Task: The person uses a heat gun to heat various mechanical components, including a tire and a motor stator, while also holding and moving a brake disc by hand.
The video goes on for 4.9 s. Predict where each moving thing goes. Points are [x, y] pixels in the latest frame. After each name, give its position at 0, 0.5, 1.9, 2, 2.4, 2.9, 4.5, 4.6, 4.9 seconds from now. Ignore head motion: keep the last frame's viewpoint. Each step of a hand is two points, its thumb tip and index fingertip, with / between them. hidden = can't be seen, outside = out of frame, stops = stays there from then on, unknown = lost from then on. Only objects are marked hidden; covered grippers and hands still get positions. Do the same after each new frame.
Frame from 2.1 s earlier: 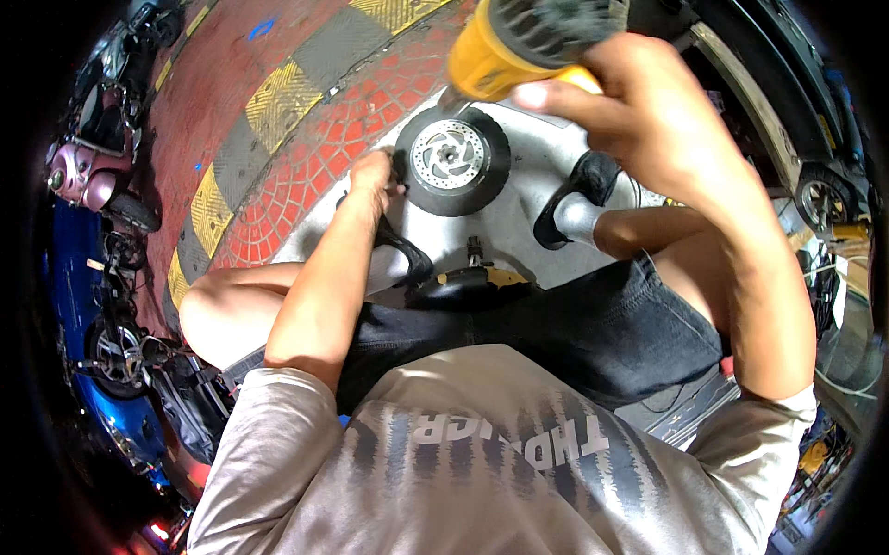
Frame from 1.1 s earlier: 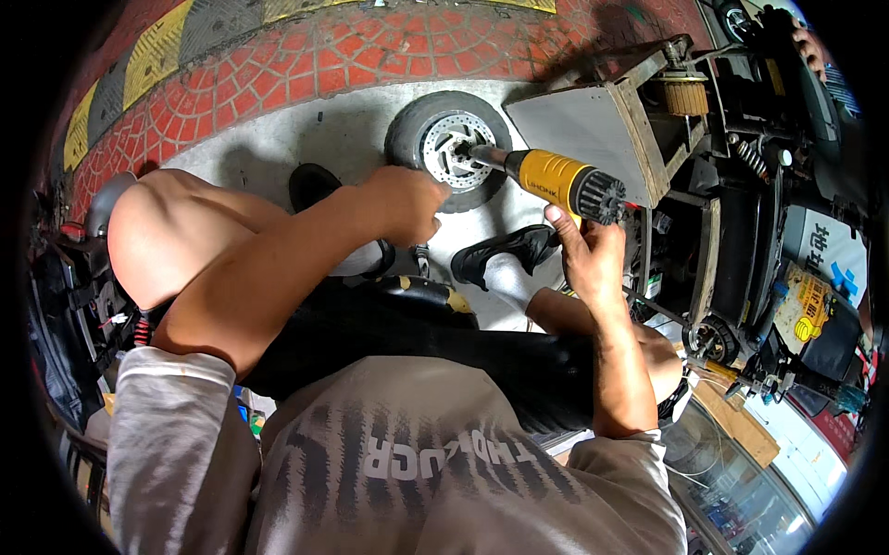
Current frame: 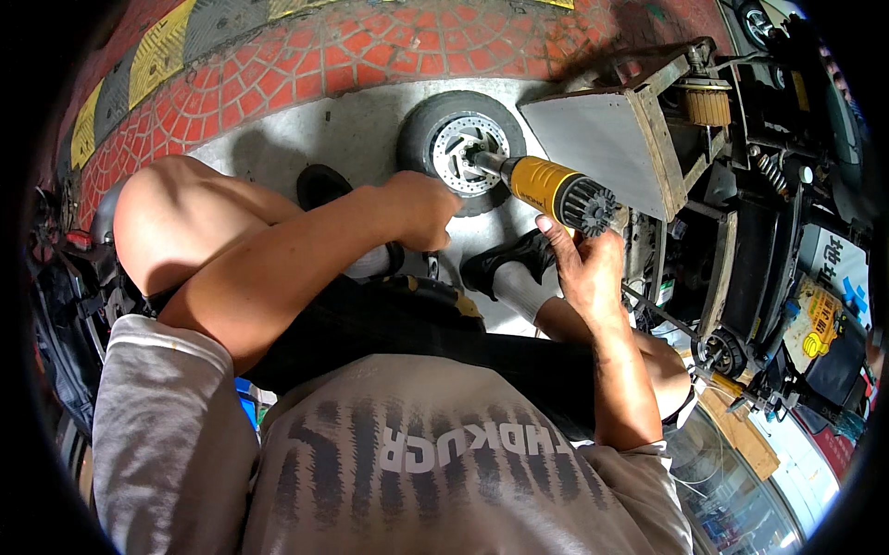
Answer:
left hand: [443, 243]/[438, 216] [441, 239]/[437, 214] [466, 106]/[446, 133] [467, 105]/[458, 130] [476, 106]/[478, 134] [477, 114]/[475, 138] [456, 216]/[437, 189] [453, 221]/[436, 192] [447, 240]/[441, 203]
right hand: [544, 221]/[558, 226] [546, 222]/[561, 236] [548, 223]/[563, 223] [546, 222]/[561, 223] [546, 220]/[565, 235] [543, 223]/[559, 227] [546, 214]/[568, 231] [546, 214]/[569, 232] [547, 211]/[572, 240]

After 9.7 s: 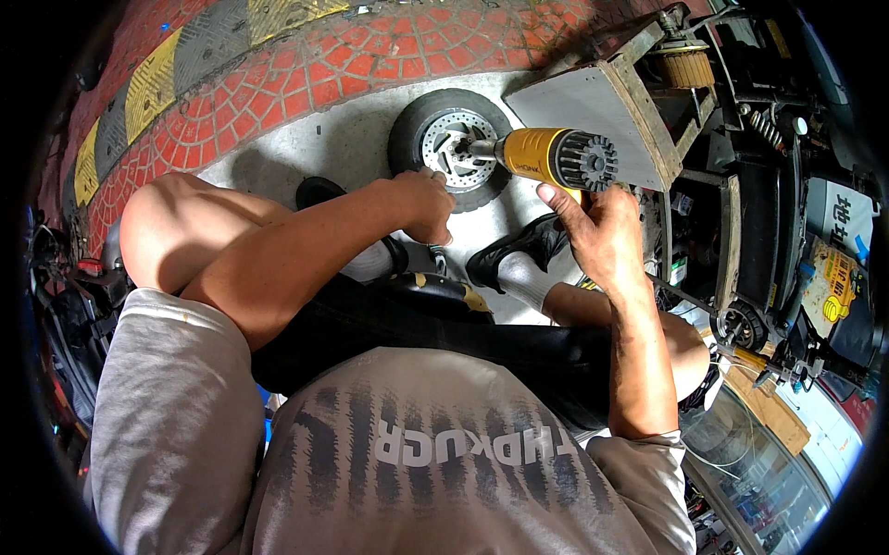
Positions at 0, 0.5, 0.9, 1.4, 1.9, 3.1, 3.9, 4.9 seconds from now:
yellow heat gun: [538, 154] [537, 155] [537, 155] [536, 156] [535, 155] [533, 155] [542, 154] [591, 175]
right hand: [544, 191]/[572, 217] [544, 191]/[570, 215] [543, 192]/[573, 218] [543, 192]/[570, 217] [542, 192]/[570, 218] [540, 194]/[573, 221] [547, 190]/[572, 214] [586, 206]/[593, 201]

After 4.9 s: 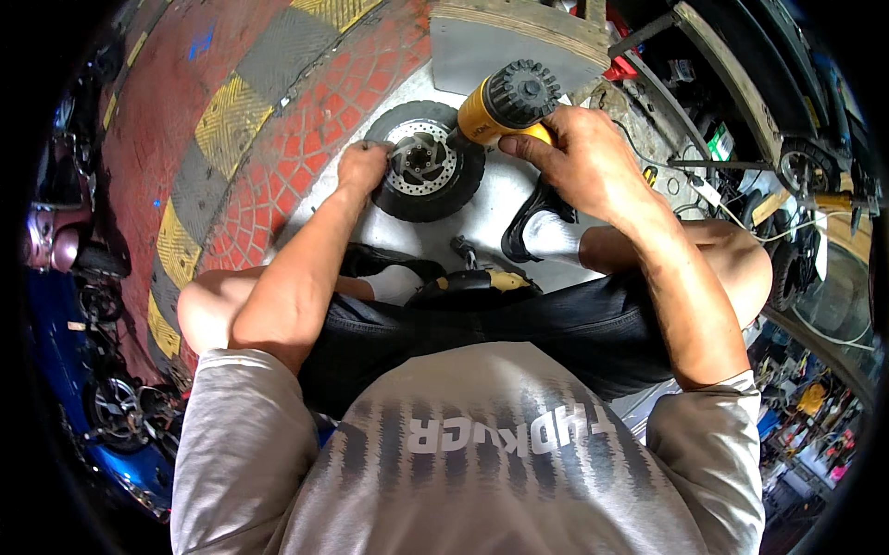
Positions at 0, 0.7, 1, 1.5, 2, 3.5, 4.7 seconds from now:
yellow heat gun: [500, 111] [600, 26] [580, 11] [499, 39] [455, 120] [448, 151] [443, 157]
small tire wheel with brake disc: [424, 161] [400, 128] [399, 147] [387, 198] [378, 195] hidden [375, 196]
left hand: [390, 144]/[384, 150] [399, 142]/[389, 141] [378, 187]/[378, 179] [365, 186]/[322, 198] [338, 177]/[315, 199] unknown
right hand: [511, 143]/[527, 131] [611, 67]/[604, 57] [600, 55]/[596, 61] [531, 99]/[543, 86] [473, 155]/[496, 156] [467, 187]/[464, 165] [463, 192]/[462, 171]

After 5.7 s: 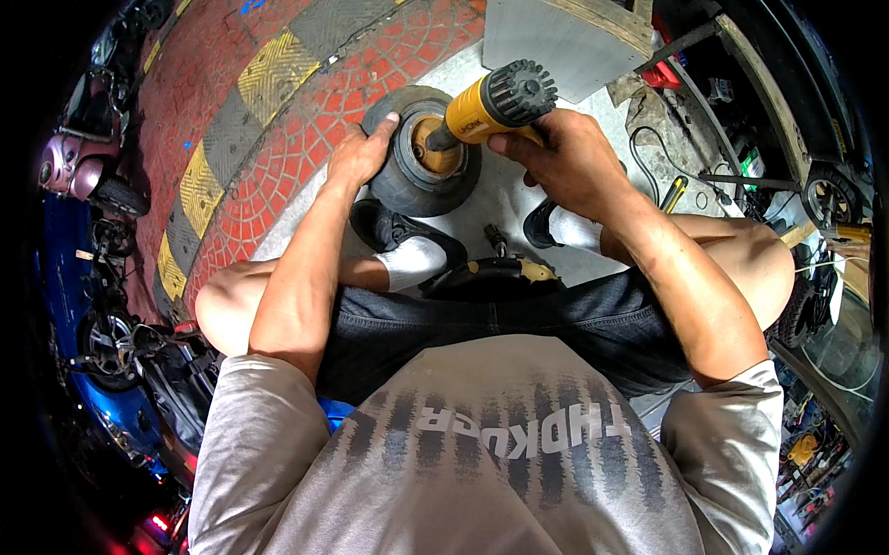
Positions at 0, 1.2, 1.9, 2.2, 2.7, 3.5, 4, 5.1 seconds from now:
yellow heat gun: [482, 110] [493, 97] [573, 93] [631, 73] hidden [872, 241] hidden hidden
small tire wheel with brake disc: [422, 150] [425, 150] [438, 142] [451, 142] [521, 165] [689, 134] [684, 126] [673, 114]
left hand: [395, 115]/[351, 130] [399, 115]/[354, 130] [433, 117]/[376, 100] [462, 128]/[410, 92] [537, 154]/[507, 110] [702, 160]/[718, 139] [692, 141]/[708, 110] outside
right hand: [498, 143]/[499, 125] [510, 128]/[519, 125] [590, 133]/[618, 123] [665, 139]/[686, 114] unknown

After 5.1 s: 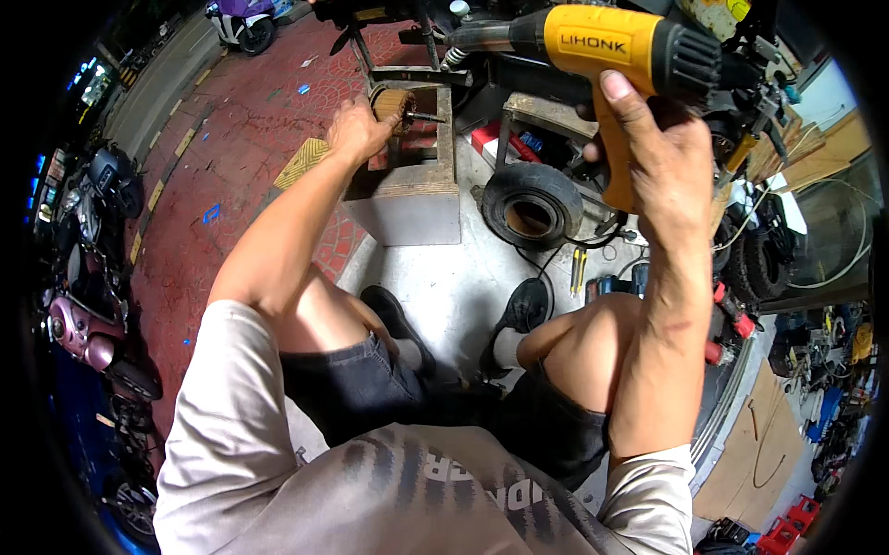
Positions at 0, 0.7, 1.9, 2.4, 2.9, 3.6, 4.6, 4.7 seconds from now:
yellow heat gun: [601, 46] [533, 25] [457, 25] [405, 46] [386, 58] [414, 52] [412, 58] [410, 60]
copper-colored motor stator with shaft: [388, 107] [392, 108] [347, 115] [352, 111] [356, 113] stops
left hand: [395, 119]/[365, 104] [408, 117]/[368, 92] [319, 104]/[338, 104] [324, 95]/[344, 99] [325, 95]/[347, 100] stops
right hand: [605, 80]/[597, 81] [536, 56]/[535, 59] [460, 48]/[466, 45] [416, 77]/[424, 56] [399, 85]/[404, 65] [425, 82]/[432, 65] [425, 91]/[431, 71] [423, 93]/[430, 73]

